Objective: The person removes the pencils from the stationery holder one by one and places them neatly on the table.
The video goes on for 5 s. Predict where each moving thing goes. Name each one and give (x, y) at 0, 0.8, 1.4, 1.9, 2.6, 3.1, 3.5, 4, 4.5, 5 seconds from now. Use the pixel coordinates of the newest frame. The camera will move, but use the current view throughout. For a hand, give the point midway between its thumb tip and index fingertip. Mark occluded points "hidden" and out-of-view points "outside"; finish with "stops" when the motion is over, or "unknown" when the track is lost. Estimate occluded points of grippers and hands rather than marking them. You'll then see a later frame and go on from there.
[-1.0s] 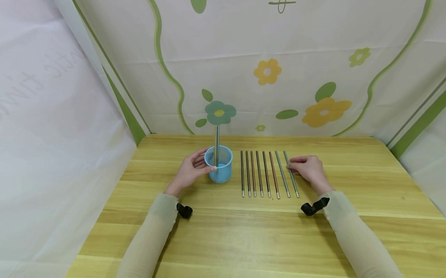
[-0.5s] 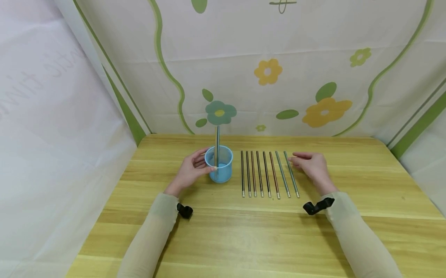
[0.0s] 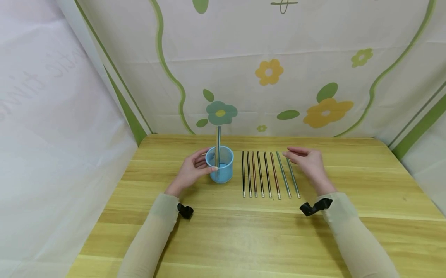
teal pencil: (220, 148) (220, 148) (220, 148) (219, 150) (220, 149) (222, 147) (225, 143) (228, 136) (234, 128) hidden
right hand: (287, 150) (245, 150) (221, 143) (217, 145) (217, 143) (220, 139) (224, 136) (228, 127) (234, 120) unknown

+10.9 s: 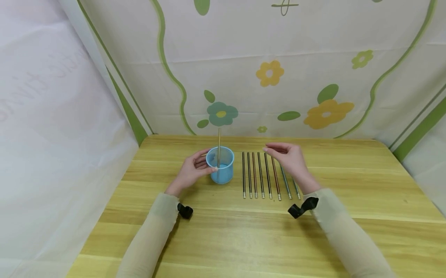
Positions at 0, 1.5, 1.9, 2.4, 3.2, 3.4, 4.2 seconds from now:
right hand: (266, 147) (225, 145) (219, 144) (218, 145) (220, 144) (222, 142) unknown

